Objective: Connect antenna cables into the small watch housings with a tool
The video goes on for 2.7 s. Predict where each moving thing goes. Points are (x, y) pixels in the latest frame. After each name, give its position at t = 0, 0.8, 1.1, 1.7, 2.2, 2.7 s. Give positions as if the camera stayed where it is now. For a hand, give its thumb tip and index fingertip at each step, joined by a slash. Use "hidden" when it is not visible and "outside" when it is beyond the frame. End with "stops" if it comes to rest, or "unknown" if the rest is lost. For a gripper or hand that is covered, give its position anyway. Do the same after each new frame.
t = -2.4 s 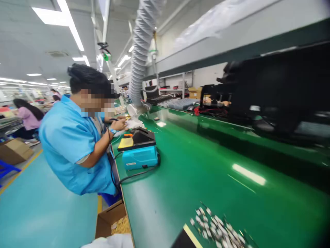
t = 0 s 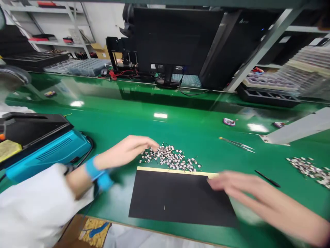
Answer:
left hand: (150, 149)/(158, 153) (161, 163)/(170, 146) (161, 166)/(170, 146) (161, 157)/(170, 144) (159, 168)/(169, 147) (159, 167)/(169, 147)
right hand: (228, 200)/(212, 192) (179, 168)/(170, 149) (187, 177)/(175, 148) (193, 162)/(178, 144) (197, 152)/(182, 140) (198, 151)/(183, 140)

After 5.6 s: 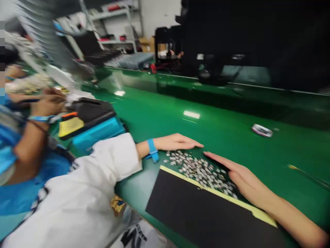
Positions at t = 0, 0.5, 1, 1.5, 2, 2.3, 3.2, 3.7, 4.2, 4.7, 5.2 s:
left hand: (198, 150)/(205, 149) (199, 160)/(212, 155) (198, 149)/(210, 146) (192, 148)/(191, 155) (193, 148)/(203, 144) (192, 149)/(203, 143) (195, 176)/(206, 158) (196, 175)/(205, 157) (188, 151)/(197, 144) (189, 156)/(201, 148) (217, 121)/(224, 110)
right hand: (225, 173)/(206, 155) (230, 184)/(207, 161) (253, 169)/(214, 152) (250, 181)/(224, 178) (254, 178)/(220, 155) (261, 170)/(221, 153) (209, 187)/(204, 161) (205, 186)/(203, 160) (217, 182)/(212, 166) (225, 172)/(214, 156) (233, 149)/(227, 142)

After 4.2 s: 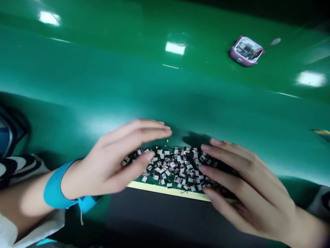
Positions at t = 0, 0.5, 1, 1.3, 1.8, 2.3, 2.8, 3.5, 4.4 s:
purple and white watch housing: (246, 52) (246, 52) (246, 52) (219, 61) (185, 113) (188, 112) (188, 112) (167, 111) (161, 113)
thin black pry tool: hidden hidden hidden hidden hidden outside (303, 168) (187, 104) (177, 111)
pile of small antenna cables: (174, 169) (177, 172) (179, 175) stops
left hand: (153, 154)/(172, 134) (156, 167)/(181, 142) (221, 51)/outside (237, 69)/(270, 15) (199, 146)/(222, 148) (188, 158)/(195, 161) (163, 144)/(176, 144) (148, 128)/(158, 126) (130, 107)/(133, 104)
right hand: (204, 187)/(198, 168) (220, 174)/(206, 155) (242, 123)/(236, 108) (253, 121)/(242, 113) (326, 118)/(299, 103) outside unknown

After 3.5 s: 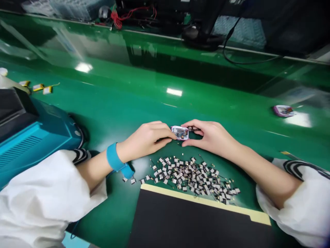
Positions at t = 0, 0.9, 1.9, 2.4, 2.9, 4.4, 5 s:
purple and white watch housing: (180, 133) (176, 133) (174, 130) stops
left hand: (171, 141)/(176, 140) (160, 128)/(160, 126) (160, 145)/(161, 145) (175, 132)/(175, 132) (175, 135)/(177, 133) stops
right hand: (181, 142)/(182, 128) (181, 141)/(173, 126) (180, 139)/(175, 122) (178, 139)/(179, 126) stops

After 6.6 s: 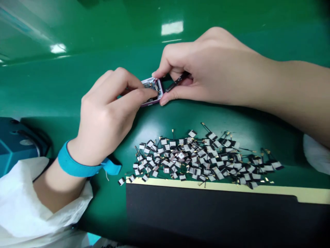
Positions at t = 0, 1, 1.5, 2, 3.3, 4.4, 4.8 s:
purple and white watch housing: (151, 91) (151, 91) (143, 86) (144, 92) stops
thin black pry tool: (179, 81) (179, 80) (174, 74) (174, 80) stops
left hand: (146, 97)/(155, 93) (148, 98)/(156, 92) (142, 101)/(152, 93) (140, 97)/(149, 96) (138, 94)/(150, 92) stops
right hand: (159, 105)/(156, 79) (159, 105)/(156, 80) (156, 98)/(146, 75) (155, 99)/(148, 81) (158, 100)/(148, 80) (159, 100)/(148, 79) (156, 100)/(146, 79)

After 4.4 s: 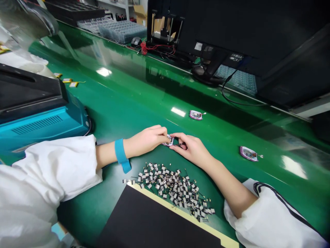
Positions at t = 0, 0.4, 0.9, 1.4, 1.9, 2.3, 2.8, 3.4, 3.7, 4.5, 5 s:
purple and white watch housing: (168, 141) (168, 140) (168, 141) (167, 140) (167, 139) (181, 142) (182, 154) (160, 144) stops
thin black pry tool: (180, 145) (180, 145) (181, 145) (180, 145) (179, 144) (177, 144) stops
left hand: (167, 141)/(170, 143) (167, 142)/(170, 143) (167, 142)/(169, 143) (166, 142)/(168, 143) (166, 140)/(169, 143) (173, 143)/(184, 143) (177, 147)/(188, 147) (158, 144)/(162, 142) (157, 146)/(162, 144) (157, 146)/(164, 145) (161, 146)/(163, 145)
right hand: (170, 148)/(170, 137) (170, 147)/(169, 136) (170, 147)/(169, 137) (169, 146)/(168, 136) (169, 145)/(169, 136) (178, 149)/(186, 134) (176, 164)/(181, 143) (160, 151)/(162, 141) (162, 149)/(163, 140) (160, 151)/(163, 138) (160, 152)/(163, 138)

